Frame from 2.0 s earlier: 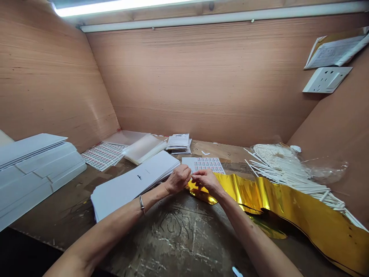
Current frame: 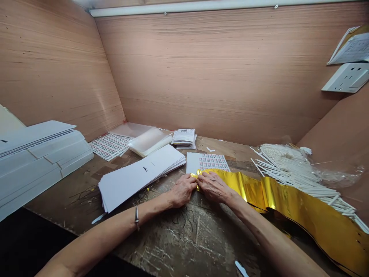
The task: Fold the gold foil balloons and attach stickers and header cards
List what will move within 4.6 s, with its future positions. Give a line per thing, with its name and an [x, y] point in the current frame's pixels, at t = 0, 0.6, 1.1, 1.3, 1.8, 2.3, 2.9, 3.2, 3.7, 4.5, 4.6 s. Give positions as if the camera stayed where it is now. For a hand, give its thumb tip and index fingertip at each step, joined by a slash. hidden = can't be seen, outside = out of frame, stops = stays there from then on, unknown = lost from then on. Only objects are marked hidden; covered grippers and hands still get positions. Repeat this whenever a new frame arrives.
gold foil balloon: [243, 189] [247, 191] [247, 190] [248, 190] [244, 178] [325, 215] stops
gold foil balloon: hidden hidden hidden hidden [215, 183] [246, 189] stops
left hand: [193, 189]/[198, 192] [195, 181]/[196, 185] [191, 180]/[197, 180] [190, 178]/[198, 172] [195, 190]/[197, 191] [200, 157]/[200, 159] [201, 155]/[201, 157] [201, 155]/[201, 158] [201, 154]/[200, 157] [199, 145]/[200, 148] [196, 146]/[198, 149]
right hand: [202, 186]/[199, 186] [197, 191]/[199, 185] [200, 181]/[203, 185] [203, 176]/[204, 182] [250, 163]/[247, 165] [287, 179]/[288, 177] [210, 165]/[208, 164] stops

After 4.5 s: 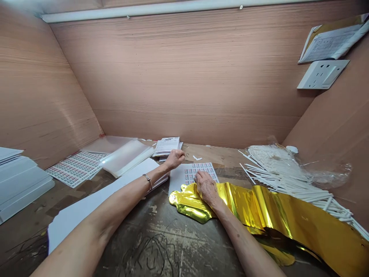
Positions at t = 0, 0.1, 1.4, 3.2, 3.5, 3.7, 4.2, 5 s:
gold foil balloon: [238, 204] [238, 204] [238, 206] [326, 237] stops
small white sticker: [185, 155] [183, 157] [183, 197] hidden hidden hidden hidden hidden
left hand: [182, 156]/[185, 159] [179, 158]/[182, 161] [176, 211]/[182, 209] [186, 181]/[184, 185] [190, 166]/[189, 170] [190, 165]/[190, 169] [192, 168]/[192, 171] [193, 168]/[192, 170]
right hand: [196, 178]/[195, 178] [196, 179]/[195, 178] [179, 222]/[183, 208] [282, 196]/[278, 192] [195, 181]/[195, 175] stops

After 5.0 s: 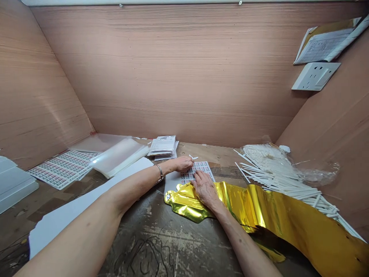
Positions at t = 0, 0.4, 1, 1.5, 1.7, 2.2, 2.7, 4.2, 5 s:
small white sticker: hidden [190, 156] [172, 193] [181, 194] [181, 195] [176, 198] [177, 200] hidden hidden
left hand: [188, 167]/[188, 170] [186, 159]/[186, 163] [169, 202]/[165, 205] [176, 211]/[173, 211] [177, 211]/[176, 212] [164, 209]/[172, 209] [168, 207]/[178, 206] [170, 203]/[172, 204] [167, 204]/[172, 202]
right hand: [193, 180]/[193, 175] [192, 180]/[193, 174] [192, 177]/[194, 175] [187, 197]/[183, 194] [185, 202]/[179, 200] [181, 208]/[180, 205] [178, 214]/[177, 204] [176, 213]/[174, 201] [174, 213]/[177, 205]

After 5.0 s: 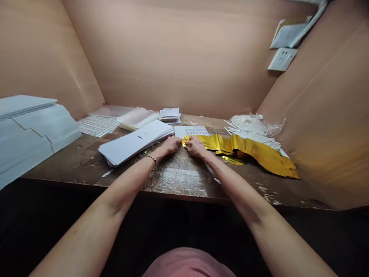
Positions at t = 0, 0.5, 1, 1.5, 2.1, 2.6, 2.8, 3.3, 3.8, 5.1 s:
gold foil balloon: [219, 143] [217, 143] [218, 143] [220, 143] [232, 129] [265, 152] stops
gold foil balloon: hidden hidden hidden hidden [205, 142] [221, 143] [221, 143] [221, 143] [221, 143] [221, 138]
left hand: [179, 143]/[181, 144] [181, 142]/[182, 144] [182, 142]/[182, 145] [183, 142]/[185, 135] [191, 151]/[190, 146] [190, 128]/[190, 132] [192, 124]/[192, 127] [192, 126]/[191, 129] [194, 127]/[193, 129] [184, 143]/[182, 145]
right hand: [184, 146]/[185, 144] [185, 146]/[184, 142] [186, 145]/[184, 143] [188, 137]/[189, 141] [242, 114]/[242, 119] [234, 120]/[231, 119] [197, 127]/[197, 124] [195, 134]/[196, 130] [195, 134]/[196, 130] [194, 134]/[192, 132]

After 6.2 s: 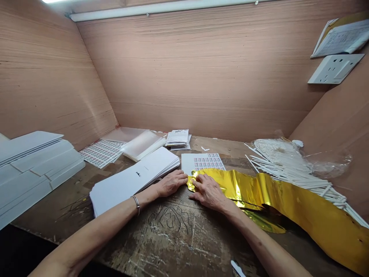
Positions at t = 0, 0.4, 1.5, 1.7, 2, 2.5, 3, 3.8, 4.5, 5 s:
gold foil balloon: [241, 188] [240, 188] [306, 208] [318, 212] stops
gold foil balloon: hidden hidden [227, 185] [241, 187] stops
small white sticker: hidden hidden hidden hidden hidden hidden hidden [197, 156] [194, 175] [193, 177]
left hand: [185, 183]/[190, 184] [186, 178]/[188, 182] [189, 186]/[187, 186] [200, 163]/[198, 166] [208, 156]/[208, 159] [207, 155]/[206, 158] [209, 159]/[207, 162] [196, 161]/[196, 164] [190, 186]/[187, 188] [188, 186]/[189, 187]
right hand: [191, 196]/[193, 186] [195, 186]/[193, 187] unknown

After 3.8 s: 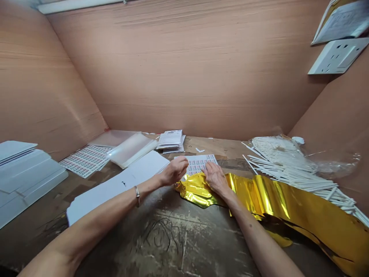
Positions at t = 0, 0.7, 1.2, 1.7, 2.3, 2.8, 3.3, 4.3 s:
gold foil balloon: [240, 192] [237, 193] [237, 193] [237, 194] [231, 194] [292, 187] [330, 224] [322, 219]
small white sticker: [188, 161] [185, 182] [184, 185] [182, 188] hidden hidden hidden hidden
left hand: [187, 167]/[188, 170] [181, 196]/[178, 197] [179, 195]/[181, 197] [176, 187]/[179, 191] [175, 190]/[183, 188] [183, 190]/[181, 192] [195, 176]/[196, 180] [203, 157]/[205, 160]
right hand: [203, 169]/[204, 166] [195, 183]/[193, 182] [184, 196]/[185, 193] [183, 199]/[186, 196] [191, 179]/[194, 185] [335, 196]/[342, 213] [328, 189]/[331, 189] [203, 172]/[205, 166]

